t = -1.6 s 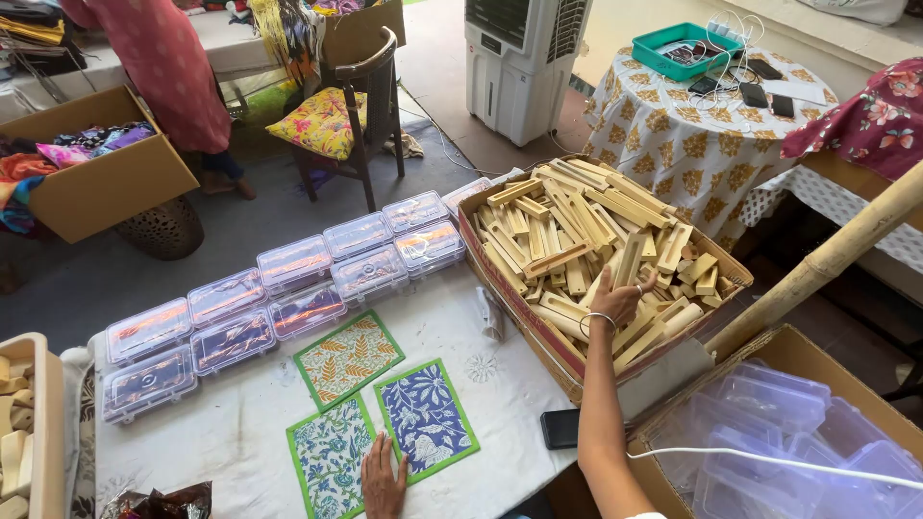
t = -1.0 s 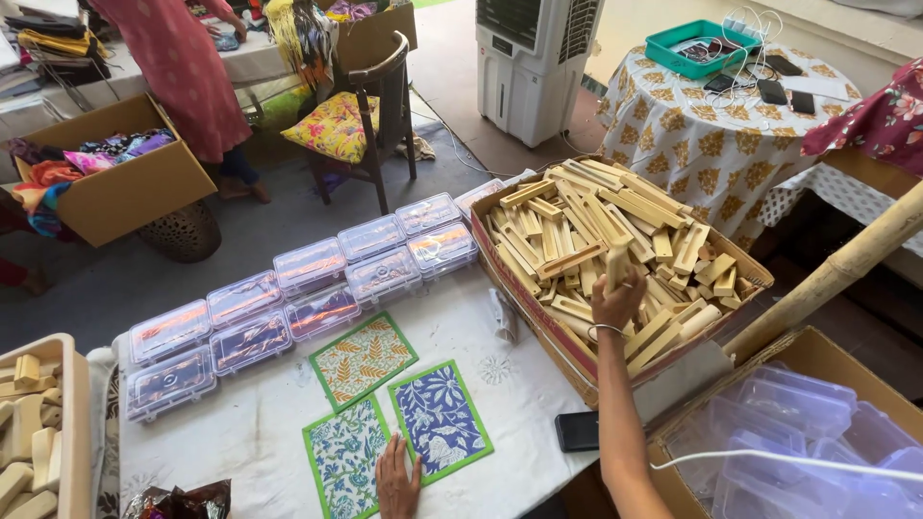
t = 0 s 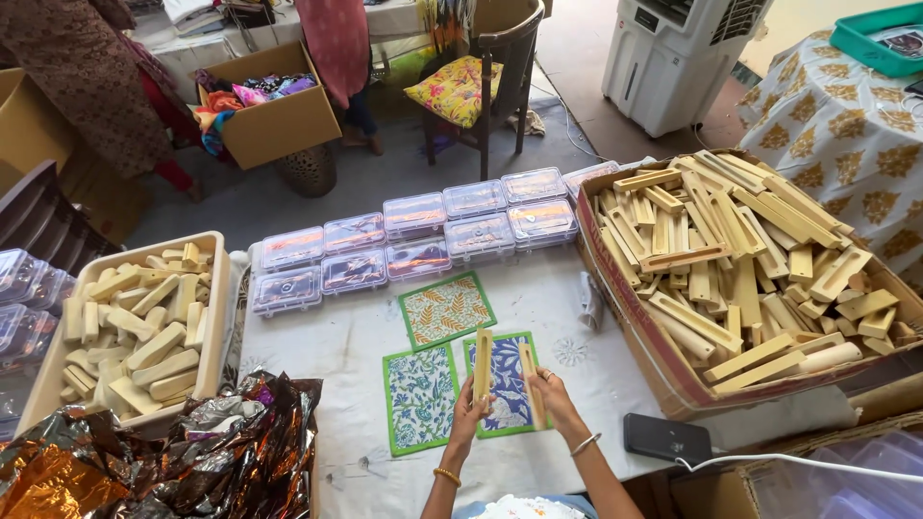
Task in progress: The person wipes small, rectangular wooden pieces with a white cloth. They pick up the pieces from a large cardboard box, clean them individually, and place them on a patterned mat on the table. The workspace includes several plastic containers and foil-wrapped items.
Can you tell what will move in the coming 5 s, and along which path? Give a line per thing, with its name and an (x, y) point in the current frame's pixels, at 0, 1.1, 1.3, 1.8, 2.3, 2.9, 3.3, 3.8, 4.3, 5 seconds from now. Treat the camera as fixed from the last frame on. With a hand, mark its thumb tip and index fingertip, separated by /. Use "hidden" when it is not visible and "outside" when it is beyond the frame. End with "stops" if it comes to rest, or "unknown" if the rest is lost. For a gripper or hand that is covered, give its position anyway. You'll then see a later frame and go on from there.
grooved wooden piece: (482, 366) (489, 369) (491, 371) (494, 377) (475, 381) (472, 373) (473, 381) (462, 389) (475, 381) (480, 376)
grooved wooden piece: (532, 385) (498, 369) (499, 371) (508, 373) (540, 358) stops
white wiping cloth: (590, 300) (590, 300) (590, 300) (590, 300) (590, 300) (491, 408) (502, 354) (480, 367) (455, 400) (463, 401)
left hand: (486, 392)/(482, 372) (499, 408)/(482, 375) (501, 409)/(483, 377) (491, 404)/(486, 385) (471, 396)/(472, 388) (460, 390)/(468, 390) (456, 393)/(466, 394) (443, 390)/(454, 395) stops
right hand: (526, 372)/(524, 368) (495, 377)/(497, 358) (495, 381)/(498, 362) (509, 369)/(507, 366) (567, 317)/(585, 309) (504, 405)/(504, 383) (513, 360)/(508, 350) (485, 382)/(475, 369) (463, 410)/(453, 400) (466, 408)/(456, 396)

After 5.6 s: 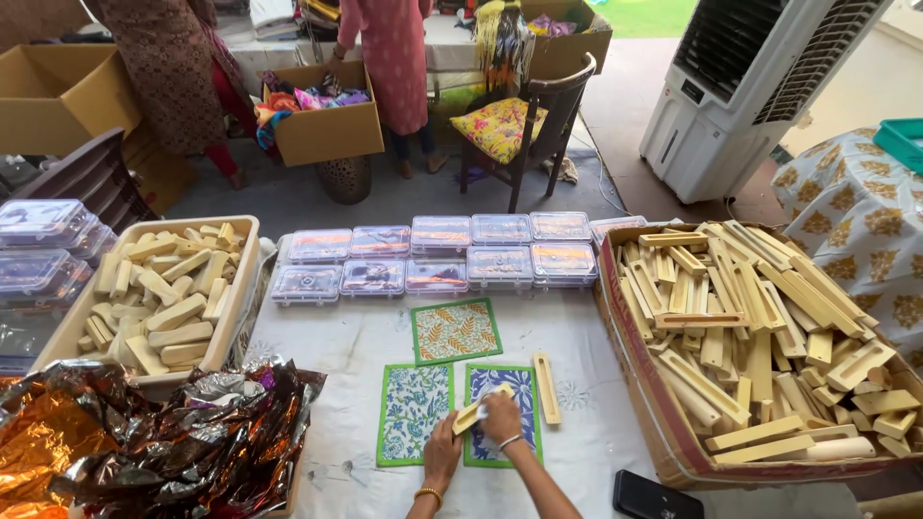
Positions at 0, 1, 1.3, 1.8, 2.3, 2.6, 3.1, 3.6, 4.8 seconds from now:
grooved wooden piece: (480, 409) (488, 421) (491, 415) (491, 419) (487, 422) (499, 417) (498, 416) (486, 423) (490, 416)
white wiping cloth: (486, 402) (512, 410) (465, 433) (482, 425) (503, 412) (480, 433) (473, 436) (510, 422) (521, 394)
left hand: (461, 428)/(456, 406) (476, 444)/(467, 419) (457, 444)/(455, 415) (466, 440)/(459, 418) (468, 442)/(461, 419) (468, 443)/(464, 418) (470, 439)/(464, 416) stops
right hand: (488, 412)/(485, 403) (505, 412)/(507, 405) (465, 434)/(465, 427) (480, 431)/(479, 422) (501, 427)/(496, 417) (481, 442)/(470, 425) (473, 436)/(472, 426) (515, 433)/(503, 408) (524, 403)/(518, 387)

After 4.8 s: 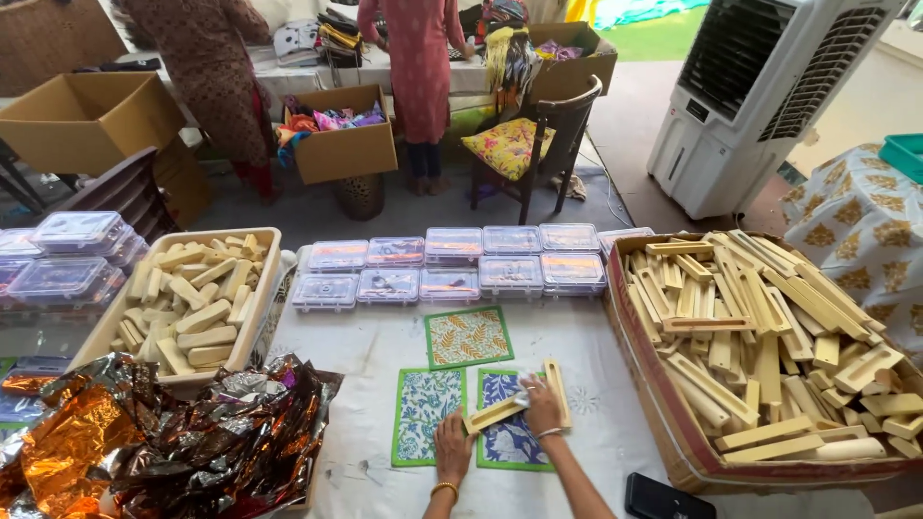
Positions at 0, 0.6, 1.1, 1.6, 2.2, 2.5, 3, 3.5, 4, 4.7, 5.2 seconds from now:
white wiping cloth: (526, 392) (526, 393) (501, 409) (486, 418) (490, 417) (522, 399) (507, 418) (484, 429) (493, 420) (511, 412) (476, 416)
right hand: (530, 401)/(524, 386) (523, 423)/(519, 383) (495, 439)/(489, 405) (487, 452)/(473, 417) (498, 445)/(480, 417) (524, 420)/(513, 400) (509, 431)/(496, 419) (487, 436)/(481, 421) (494, 426)/(489, 418) (502, 434)/(497, 416) (485, 436)/(474, 409)

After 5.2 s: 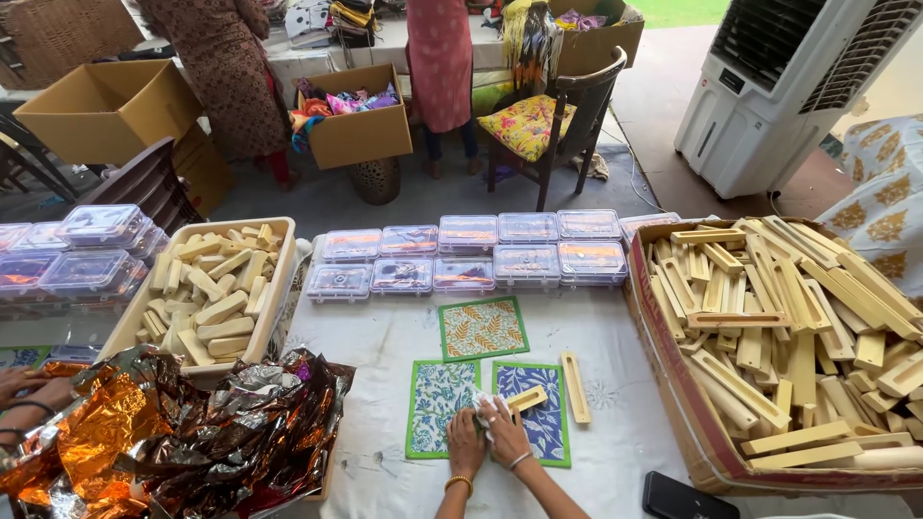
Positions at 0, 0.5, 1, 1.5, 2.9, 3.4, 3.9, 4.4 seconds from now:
white wiping cloth: (486, 408) (511, 393) (536, 384) (527, 386) (517, 386) (488, 403) (499, 403) (533, 384)
right hand: (495, 427)/(484, 400) (492, 423)/(502, 390) (516, 410)/(523, 381) (517, 415)/(518, 386) (514, 416)/(509, 388) (488, 435)/(482, 408) (494, 428)/(497, 398) (520, 410)/(522, 384)

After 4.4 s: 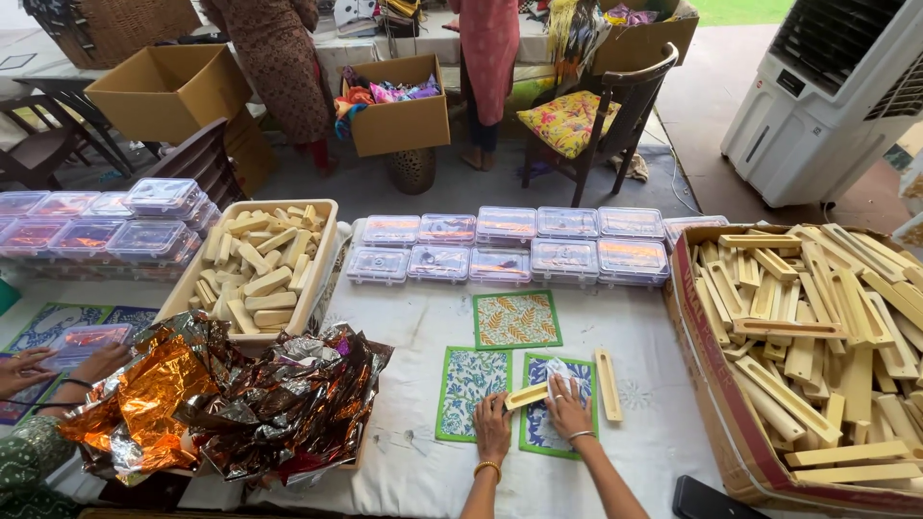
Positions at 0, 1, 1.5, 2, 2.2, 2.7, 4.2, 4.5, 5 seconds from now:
grooved wooden piece: (531, 394) (544, 394) (546, 394) (549, 393) (543, 396) (547, 399) (547, 403) stops
white wiping cloth: (560, 376) (524, 389) (520, 390) (524, 392) (541, 393) (524, 403) (547, 386) (568, 379) (559, 388)
left hand: (510, 411)/(505, 391) (512, 414)/(507, 392) (513, 415)/(508, 392) (517, 412)/(510, 393) (515, 413)/(509, 394) (515, 415)/(510, 396) (523, 422)/(512, 391) (524, 419)/(519, 399) (523, 407)/(517, 417)
right hand: (545, 402)/(548, 376) (520, 418)/(518, 391) (516, 417)/(515, 391) (527, 413)/(520, 391) (547, 405)/(535, 393) (532, 408)/(525, 403) (541, 415)/(542, 386) (549, 404)/(562, 377) (554, 416)/(552, 389)

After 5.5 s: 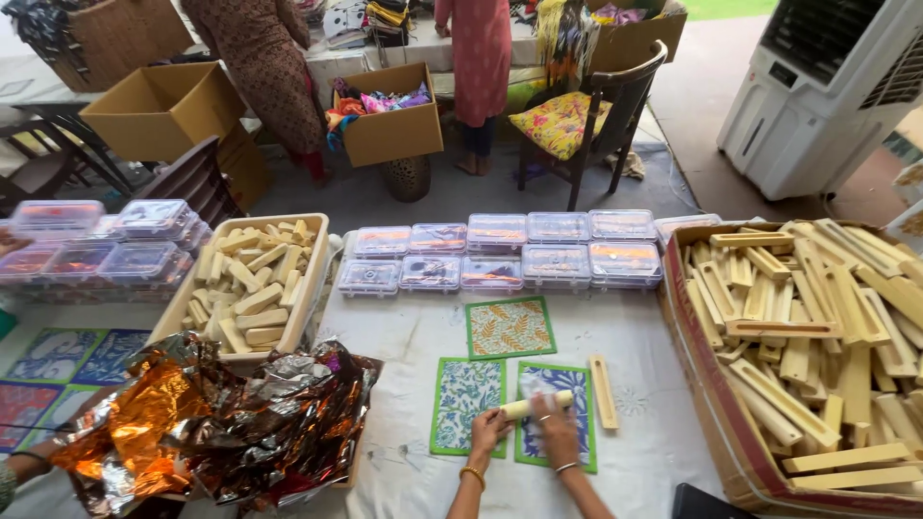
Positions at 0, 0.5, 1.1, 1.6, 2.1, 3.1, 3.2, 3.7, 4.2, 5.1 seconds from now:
white wiping cloth: (537, 389) (507, 403) (500, 402) (558, 385) (523, 398) (558, 386) (545, 387) (549, 392) (543, 396) (561, 369)
left hand: (504, 406)/(509, 405) (501, 405)/(509, 406) (492, 399)/(508, 401) (499, 404)/(508, 402) (496, 396)/(506, 410) (498, 401)/(511, 408) (497, 402)/(508, 405) (520, 414)/(515, 411) (536, 419)/(537, 428) (532, 393)/(542, 399)
right hand: (542, 425)/(534, 390) (516, 422)/(506, 400) (508, 428)/(498, 399) (557, 408)/(543, 380) (539, 426)/(513, 398) (561, 411)/(546, 377) (550, 415)/(538, 382) (556, 418)/(539, 387) (545, 423)/(541, 398) (573, 353)/(559, 358)

